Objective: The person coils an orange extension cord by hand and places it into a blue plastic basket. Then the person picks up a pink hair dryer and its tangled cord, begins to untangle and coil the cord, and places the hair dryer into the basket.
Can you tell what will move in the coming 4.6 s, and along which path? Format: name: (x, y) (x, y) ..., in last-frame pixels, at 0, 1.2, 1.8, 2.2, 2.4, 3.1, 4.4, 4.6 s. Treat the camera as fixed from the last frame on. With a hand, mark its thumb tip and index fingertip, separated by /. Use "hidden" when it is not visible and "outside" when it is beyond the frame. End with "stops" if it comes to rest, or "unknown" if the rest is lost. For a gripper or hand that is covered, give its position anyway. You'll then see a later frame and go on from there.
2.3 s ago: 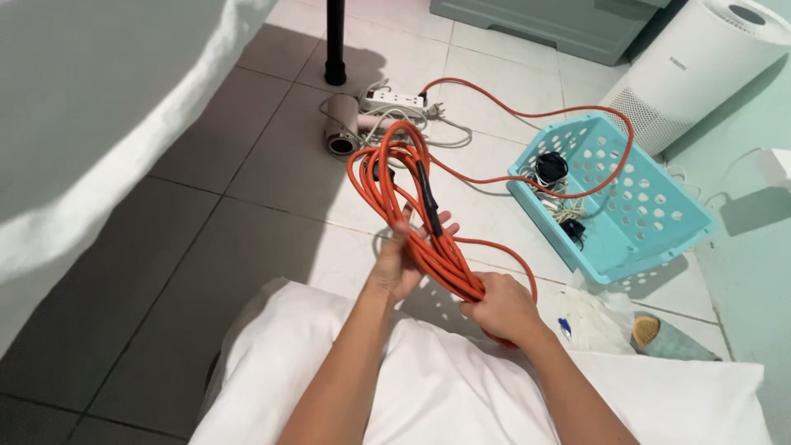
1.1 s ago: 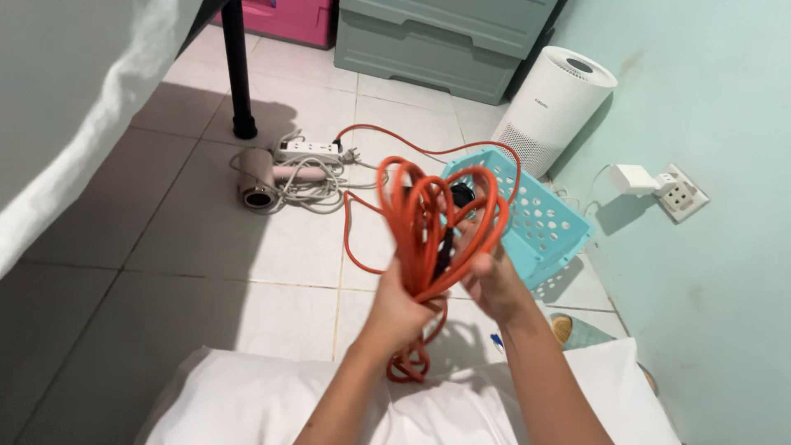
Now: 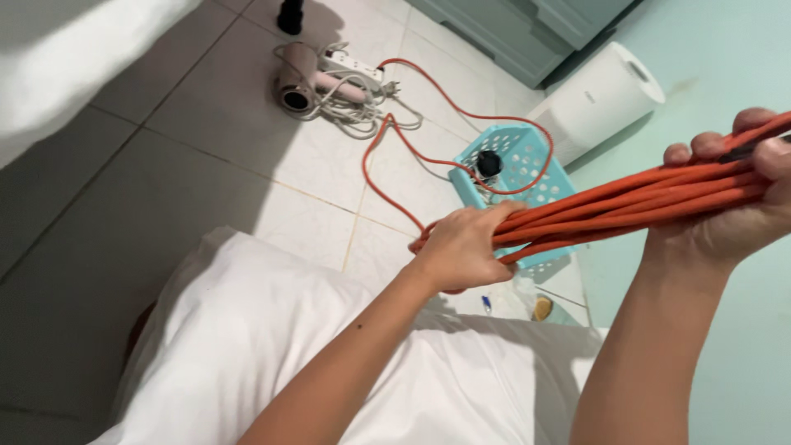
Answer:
orange extension cord: (606, 210) (627, 141) (558, 153) (509, 142) (448, 116) (377, 117) (436, 124) (485, 159)
left hand: (510, 267)/(523, 213) (451, 213)/(458, 190) (502, 223)/(481, 118) (487, 212)/(494, 176) (466, 172)/(457, 167) (446, 143)/(430, 98) (492, 149)/(473, 122) (521, 231)/(521, 165)
right hand: (760, 149)/(757, 136) outside (652, 41)/outside (589, 49)/(573, 25) (441, 179)/(430, 166) (384, 287)/(370, 230) (511, 248)/(517, 221) (488, 236)/(478, 199)

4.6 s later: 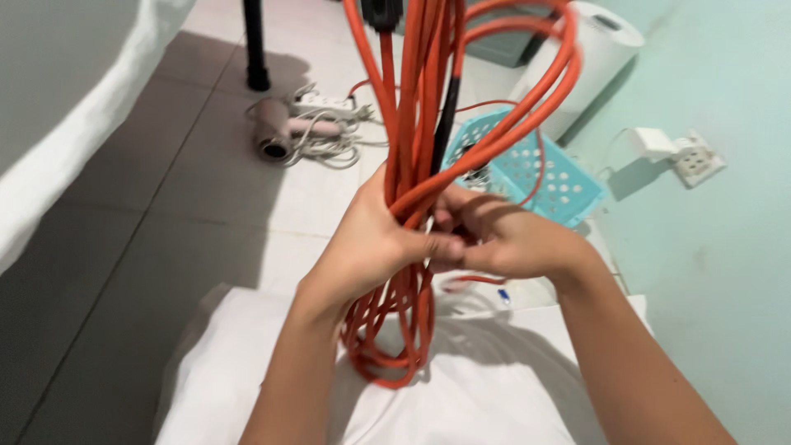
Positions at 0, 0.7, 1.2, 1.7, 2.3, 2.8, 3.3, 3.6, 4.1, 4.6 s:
orange extension cord: (412, 185) (418, 188) (393, 189) (384, 176) (410, 181) (408, 167) (394, 182) (272, 179) (200, 166) (413, 160)
left hand: (455, 250)/(442, 185) (447, 250)/(429, 176) (411, 235)/(408, 187) (398, 251)/(399, 224) (416, 271)/(428, 235) (436, 217)/(428, 205) (427, 249)/(444, 210) (363, 211)/(338, 188) (300, 179)/(280, 162) (430, 230)/(434, 219)
right hand: (440, 256)/(425, 222) (455, 218)/(413, 175) (591, 125)/(583, 126) (501, 134)/(492, 79) (431, 60)/outside (419, 20)/outside (371, 39)/(362, 2) (420, 219)/(401, 215) (412, 252)/(407, 193) (382, 198)/(473, 66)

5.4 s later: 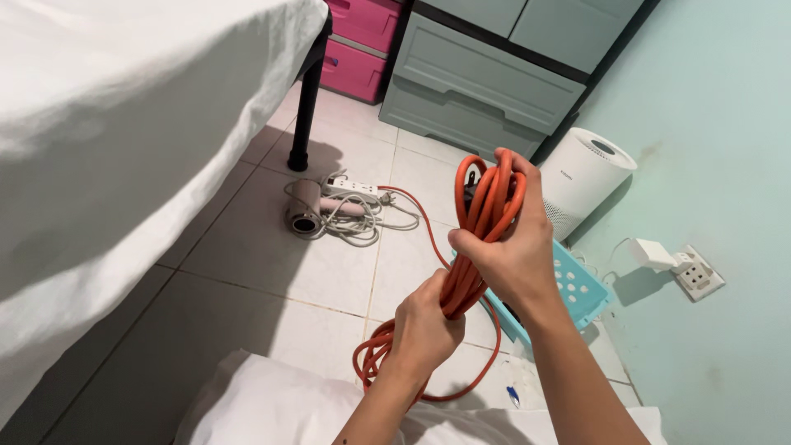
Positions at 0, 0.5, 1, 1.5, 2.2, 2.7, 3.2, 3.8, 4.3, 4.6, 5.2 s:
orange extension cord: (465, 278) (464, 279) (456, 285) (449, 285) (447, 293) (455, 285) (440, 287) (423, 272) stops
left hand: (455, 306)/(456, 283) (452, 314)/(458, 280) (447, 325)/(454, 304) (444, 332)/(444, 319) (447, 331)/(447, 319) (447, 313)/(449, 296) (445, 330)/(445, 319) (426, 309)/(424, 306) (424, 305)/(422, 301) (423, 308)/(422, 305) (429, 316)/(422, 312)
right hand: (457, 237)/(502, 157) (459, 219)/(503, 155) (456, 234)/(483, 151) (457, 196)/(471, 180) (499, 231)/(489, 202) (506, 249)/(492, 237) (522, 229)/(482, 217) (497, 245)/(509, 170) (495, 226)/(488, 203) (499, 225)/(497, 193) (501, 217)/(493, 192)

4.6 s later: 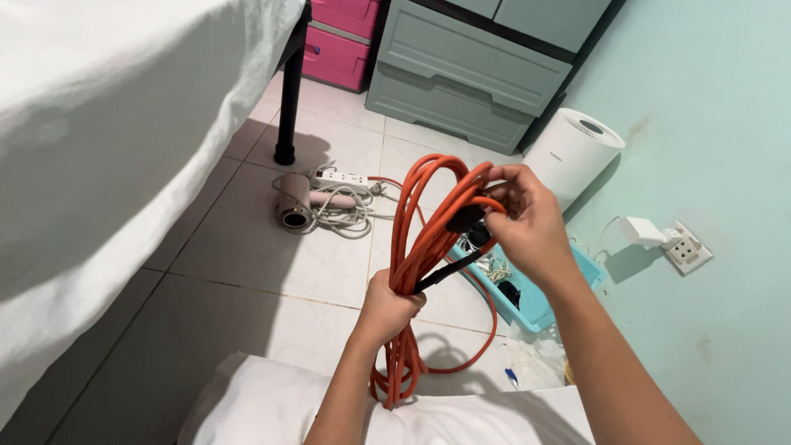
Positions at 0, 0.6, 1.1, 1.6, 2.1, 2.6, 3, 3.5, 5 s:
orange extension cord: (412, 262) (411, 265) (410, 263) (410, 264) (422, 272) (430, 275) (444, 267) (442, 270) (455, 284)
left hand: (416, 297)/(414, 295) (422, 305)/(415, 301) (417, 294)/(414, 292) (422, 299)/(418, 294) (432, 319)/(427, 308) (435, 319)/(429, 315) (441, 306)/(441, 288) (435, 300)/(436, 279) (445, 316)/(441, 304)
right hand: (489, 209)/(485, 177) (490, 201)/(481, 176) (448, 217)/(486, 160) (436, 239)/(444, 206) (458, 191)/(478, 129) (468, 177)/(453, 175) (437, 223)/(517, 151) (462, 230)/(491, 161) (453, 239)/(459, 232)

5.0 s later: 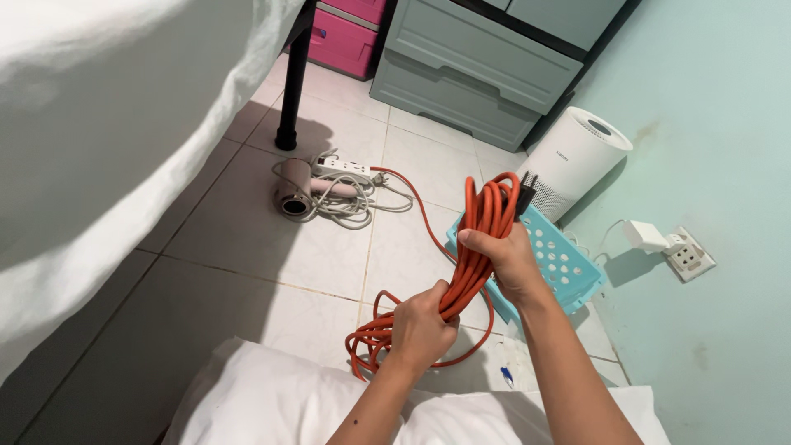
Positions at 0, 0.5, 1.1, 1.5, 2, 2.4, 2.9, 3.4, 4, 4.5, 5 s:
orange extension cord: (463, 282) (462, 276) (456, 267) (451, 266) (454, 262) (385, 244) (437, 272) (418, 262) (414, 262) (405, 245) (388, 243)
left hand: (451, 314)/(447, 301) (453, 311)/(449, 297) (444, 298)/(444, 283) (440, 296)/(438, 285) (456, 285)/(453, 268) (419, 270)/(416, 273) (463, 304)/(456, 301) (450, 292)/(446, 285) (445, 287)/(441, 290) (439, 276)/(434, 275) (430, 272)/(424, 265)
right hand: (463, 236)/(469, 228) (468, 234)/(482, 187) (456, 216)/(472, 193) (437, 229)/(466, 209) (451, 223)/(453, 218) (404, 351)/(419, 246) (404, 359)/(415, 341) (394, 352)/(406, 343) (397, 349)/(405, 340) (408, 365)/(408, 309) (400, 355)/(402, 336)

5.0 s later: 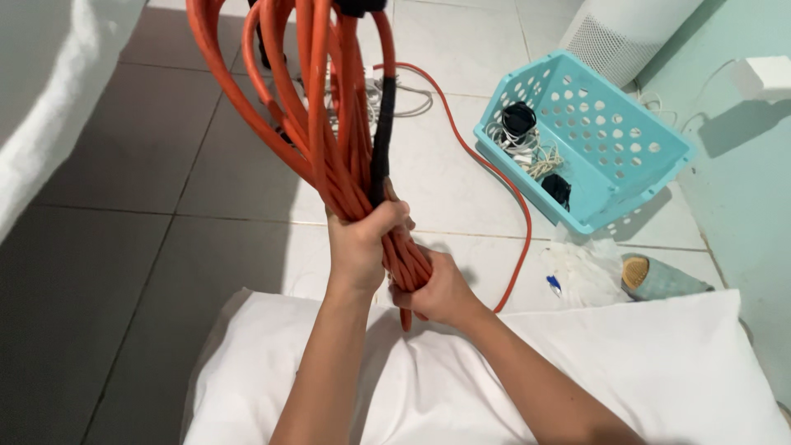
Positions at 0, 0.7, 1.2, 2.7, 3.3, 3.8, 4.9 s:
orange extension cord: (352, 179) (310, 191) (304, 188) (313, 198) (303, 202) (251, 207) (536, 218)
left hand: (399, 212)/(390, 204) (370, 225)/(360, 208) (369, 190)/(362, 205) (408, 203)/(395, 212) (384, 199)/(366, 202) (320, 190)/(304, 183) (515, 244)/(517, 212)
right hand: (396, 302)/(399, 280) (384, 323)/(380, 277) (364, 313)/(419, 225) (413, 256)/(449, 214) (399, 267)/(427, 216) (418, 290)/(410, 265) (570, 225)/(553, 170)

